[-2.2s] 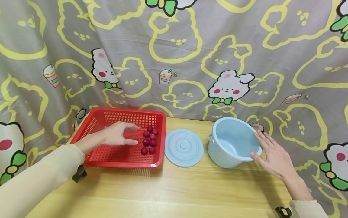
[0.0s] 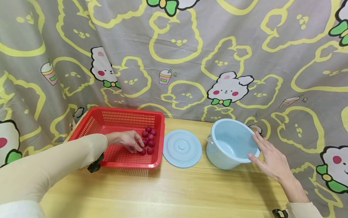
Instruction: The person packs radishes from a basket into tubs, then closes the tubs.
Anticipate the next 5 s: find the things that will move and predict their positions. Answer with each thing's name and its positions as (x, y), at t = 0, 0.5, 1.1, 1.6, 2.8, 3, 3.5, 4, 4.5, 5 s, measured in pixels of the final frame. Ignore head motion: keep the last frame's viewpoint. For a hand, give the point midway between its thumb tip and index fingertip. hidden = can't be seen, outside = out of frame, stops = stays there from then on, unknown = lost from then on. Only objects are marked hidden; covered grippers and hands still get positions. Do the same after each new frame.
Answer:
small red radish: (142, 151) (143, 152) (144, 145) (144, 138) (176, 121) (183, 120) (199, 120) (213, 123) (225, 126) (234, 131)
left hand: (142, 151) (142, 154) (142, 147) (142, 138) (174, 121) (181, 120) (198, 120) (212, 123) (225, 127) (234, 131)

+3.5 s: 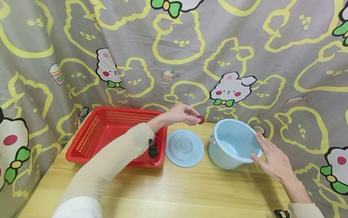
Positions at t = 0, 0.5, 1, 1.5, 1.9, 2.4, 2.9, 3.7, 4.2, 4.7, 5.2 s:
small red radish: (201, 119) (215, 122) (227, 126) (236, 130) (223, 143) stops
left hand: (200, 120) (215, 123) (227, 127) (236, 131) (234, 131) (232, 130) (217, 122) (179, 119) (161, 125) (154, 137) (152, 143)

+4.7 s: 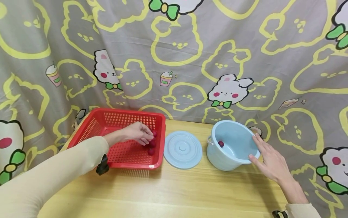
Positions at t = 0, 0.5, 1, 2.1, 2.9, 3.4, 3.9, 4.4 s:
small red radish: (151, 151) (151, 151) (151, 151) (152, 152) (151, 147) (153, 141) (161, 135) (172, 131)
left hand: (152, 138) (150, 144) (149, 149) (152, 154) (149, 149) (153, 142) (161, 136) (171, 132)

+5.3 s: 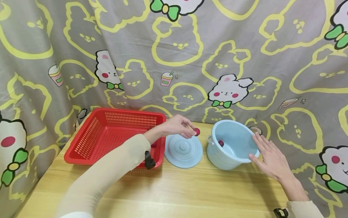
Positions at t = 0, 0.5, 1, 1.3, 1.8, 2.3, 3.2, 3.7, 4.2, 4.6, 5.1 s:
small red radish: (196, 131) (209, 134) (220, 137) (228, 137) (233, 135) (232, 145) stops
left hand: (196, 133) (209, 135) (221, 138) (229, 138) (234, 137) (236, 138) (224, 133) (208, 129) (184, 121) (168, 120) (151, 125)

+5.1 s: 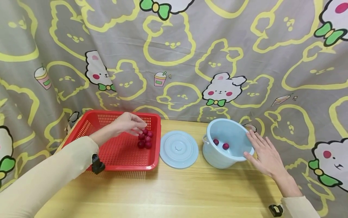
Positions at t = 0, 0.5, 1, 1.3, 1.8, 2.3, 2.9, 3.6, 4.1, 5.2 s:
small red radish: (141, 144) (141, 144) (141, 144) (141, 144) (141, 144) (141, 144) (141, 145) (141, 144) (142, 136) (159, 114)
left hand: (145, 126) (141, 133) (139, 137) (139, 139) (139, 140) (139, 142) (141, 144) (141, 145) (141, 137) (158, 115)

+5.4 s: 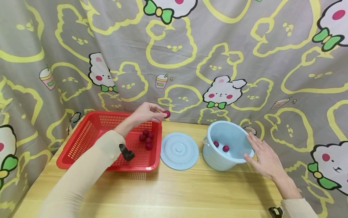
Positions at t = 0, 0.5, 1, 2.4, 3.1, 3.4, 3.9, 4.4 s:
small red radish: (166, 114) (181, 116) (196, 123) (225, 132) (229, 150) stops
left hand: (165, 115) (179, 117) (196, 124) (226, 134) (227, 135) (226, 135) (225, 131) (216, 122)

